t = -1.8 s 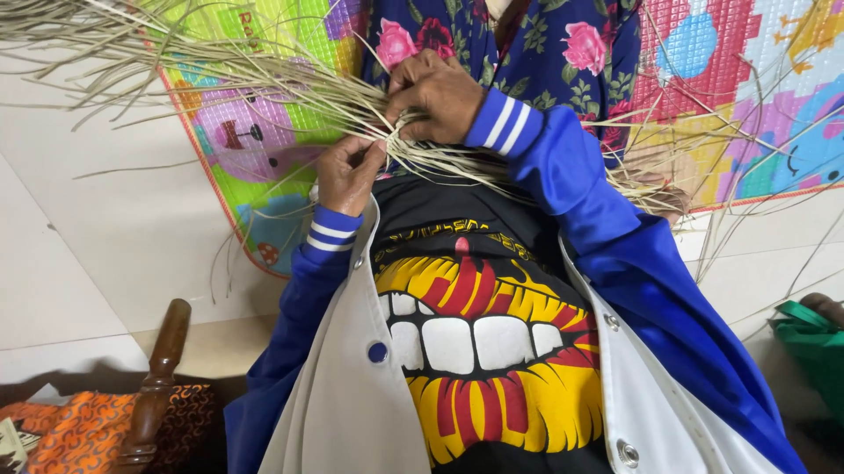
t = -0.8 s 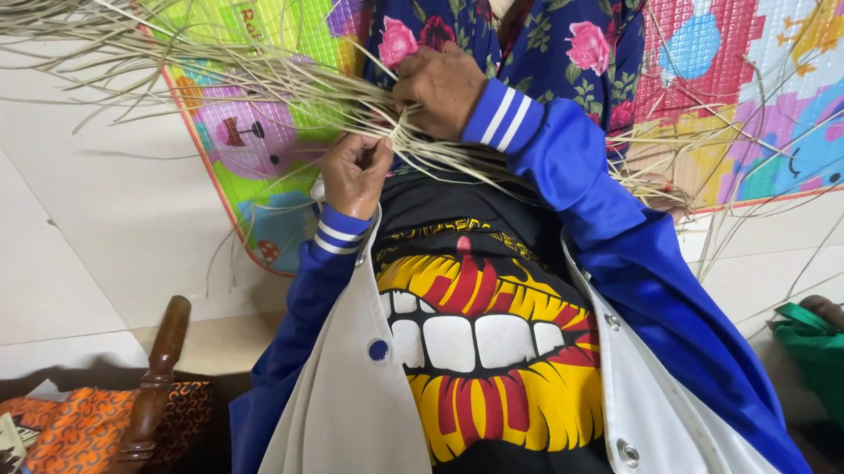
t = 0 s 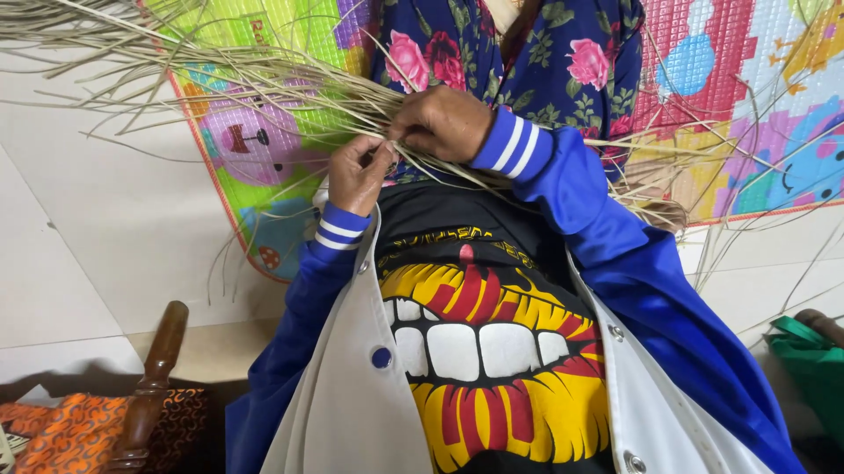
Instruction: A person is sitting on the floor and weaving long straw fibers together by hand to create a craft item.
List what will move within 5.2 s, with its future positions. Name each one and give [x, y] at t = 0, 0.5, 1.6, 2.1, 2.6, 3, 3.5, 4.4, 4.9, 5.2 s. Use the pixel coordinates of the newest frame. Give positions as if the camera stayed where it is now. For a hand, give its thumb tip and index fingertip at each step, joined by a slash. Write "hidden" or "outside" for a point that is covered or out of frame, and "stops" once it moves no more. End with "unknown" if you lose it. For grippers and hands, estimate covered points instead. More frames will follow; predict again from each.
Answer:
bundle of partly woven straw fibers: [409, 129] [409, 125] [416, 110] [417, 115] [419, 116] [419, 116] [418, 118] [413, 120] [407, 130] [408, 130]
right hand: [408, 141]/[397, 139] [397, 147]/[367, 132] [391, 158]/[398, 153] [405, 159]/[410, 155] [416, 153]/[427, 155] [414, 156]/[424, 153] [423, 152]/[418, 139] [382, 149]/[393, 148] [401, 134]/[399, 129] [407, 122]/[406, 121]

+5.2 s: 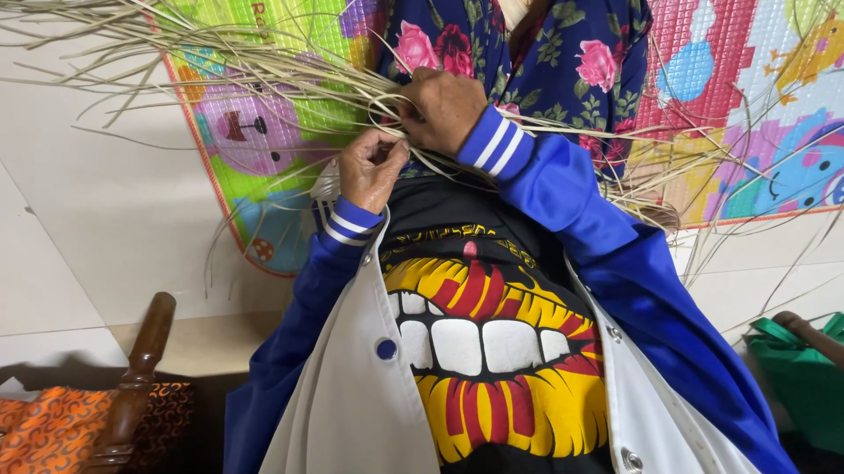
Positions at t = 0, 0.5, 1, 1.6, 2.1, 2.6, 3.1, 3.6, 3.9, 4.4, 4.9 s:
bundle of partly woven straw fibers: [414, 124] [415, 121] [421, 117] [427, 113] [425, 110] stops
left hand: [406, 148]/[403, 149] [404, 147]/[401, 142] [399, 146]/[402, 147] [408, 141]/[402, 144] [410, 136]/[404, 137] [409, 142]/[405, 138] [407, 144]/[406, 137] [409, 140]/[406, 134] [414, 135]/[412, 136] [418, 133]/[414, 133] [412, 138]/[414, 133]
right hand: [414, 115]/[412, 114] [400, 129]/[401, 120] [407, 157]/[413, 155] [434, 150]/[445, 152] [410, 145]/[424, 147] [406, 126]/[407, 108] [403, 130]/[412, 110] [417, 146]/[427, 144] [425, 145]/[422, 136] [433, 152]/[444, 149] [414, 129]/[426, 125]

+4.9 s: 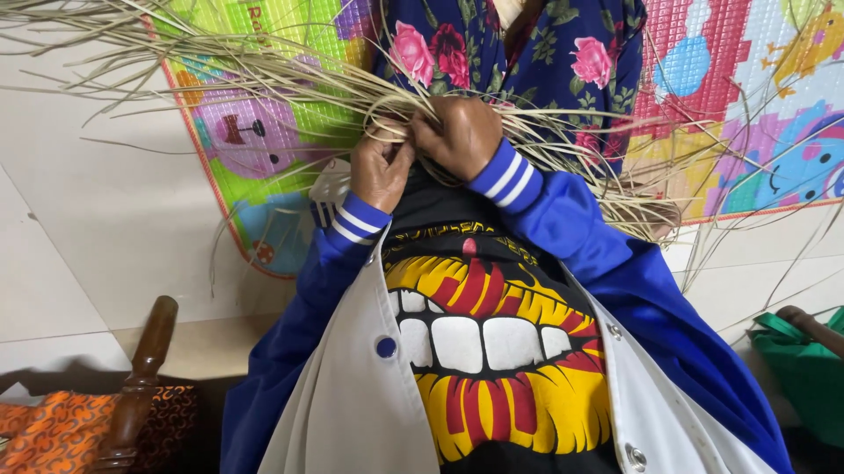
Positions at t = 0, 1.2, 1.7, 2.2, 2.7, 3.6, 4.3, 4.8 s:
bundle of partly woven straw fibers: [421, 115] [424, 118] [415, 124] [421, 128] stops
right hand: [415, 131]/[427, 127] [438, 162]/[427, 151] [421, 138]/[416, 121] [420, 130]/[421, 115] [438, 158]/[453, 158] [414, 158]/[399, 140] [432, 145]/[435, 118] [436, 148]/[433, 133]

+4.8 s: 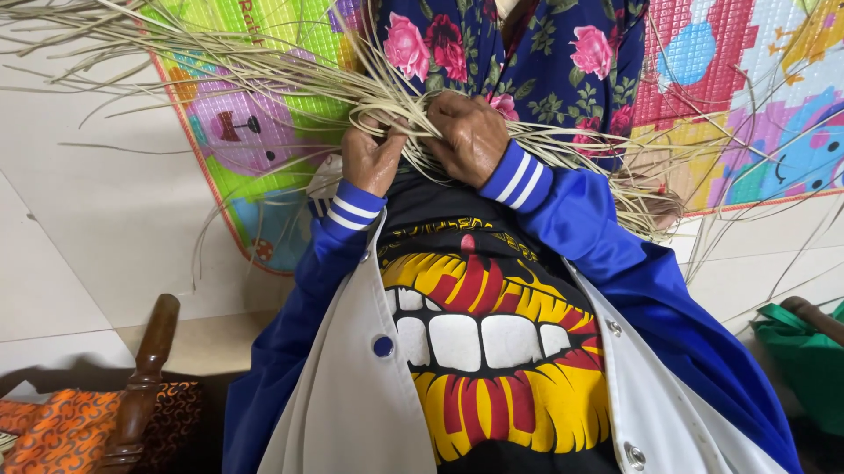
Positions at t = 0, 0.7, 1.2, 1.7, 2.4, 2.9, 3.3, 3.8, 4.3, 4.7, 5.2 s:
left hand: [404, 125]/[404, 119] [401, 136]/[398, 139] [404, 133]/[396, 138] [324, 61]/[327, 79] [390, 157]/[389, 134] [393, 124]/[391, 143] [381, 122]/[388, 132] [379, 123]/[376, 151] [409, 129]/[400, 137] [413, 139]/[414, 138] [401, 148]/[399, 130]
right hand: [430, 141]/[426, 125] [549, 36]/[558, 34] [414, 198]/[417, 158] [436, 148]/[438, 119] [433, 141]/[436, 115] [451, 134]/[447, 123] [478, 121]/[472, 111] [461, 175]/[459, 163] [497, 176]/[495, 174] [566, 242]/[574, 178] [415, 124]/[408, 122]

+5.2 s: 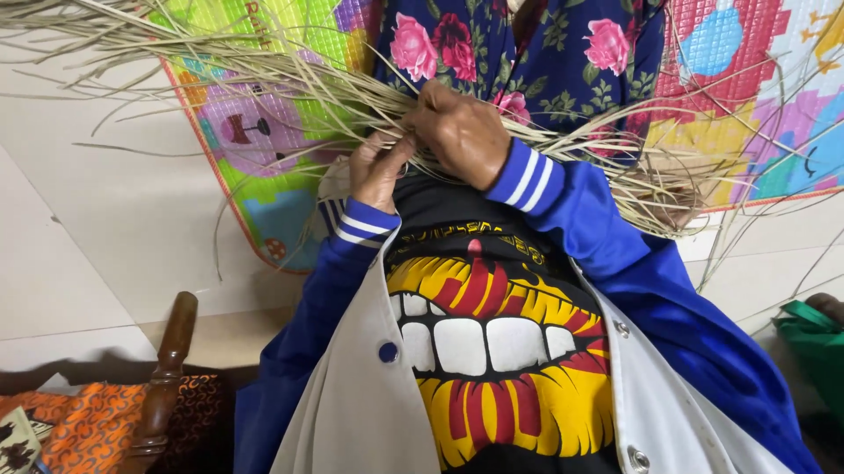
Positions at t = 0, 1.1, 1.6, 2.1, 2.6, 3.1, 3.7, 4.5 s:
left hand: [410, 145]/[407, 127] [416, 158]/[400, 140] [352, 168]/[339, 158] [397, 159]/[383, 167] [400, 158]/[396, 161] [399, 157]/[397, 150] [395, 161]/[394, 151] [408, 153]/[401, 150]
right hand: [421, 121]/[415, 119] [395, 119]/[396, 118] [416, 123]/[419, 125] [420, 134]/[424, 131] [416, 134]/[421, 131] [402, 139]/[402, 135] [394, 150]/[397, 144] [416, 183]/[420, 183]

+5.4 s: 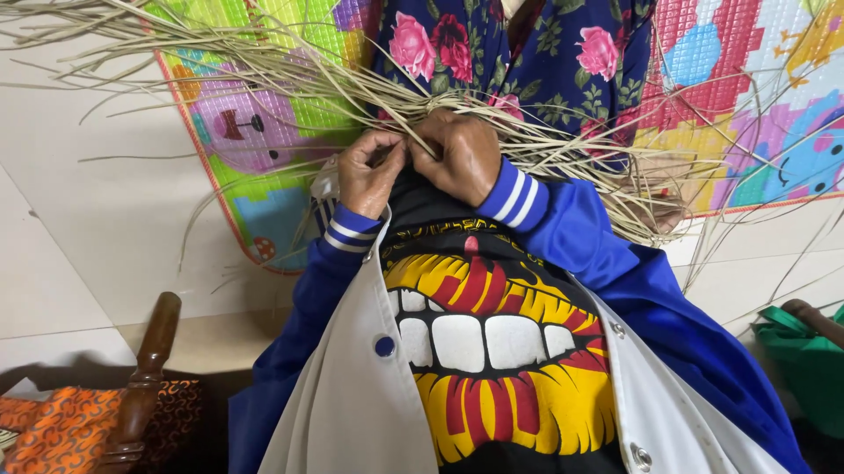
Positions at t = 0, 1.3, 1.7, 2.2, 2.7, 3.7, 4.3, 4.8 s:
right hand: [408, 150]/[414, 146] [398, 146]/[406, 142] [407, 158]/[416, 155] [434, 176]/[432, 163] [442, 159]/[443, 149] [394, 129]/[406, 113] [416, 156]/[424, 153] [425, 156]/[439, 148]

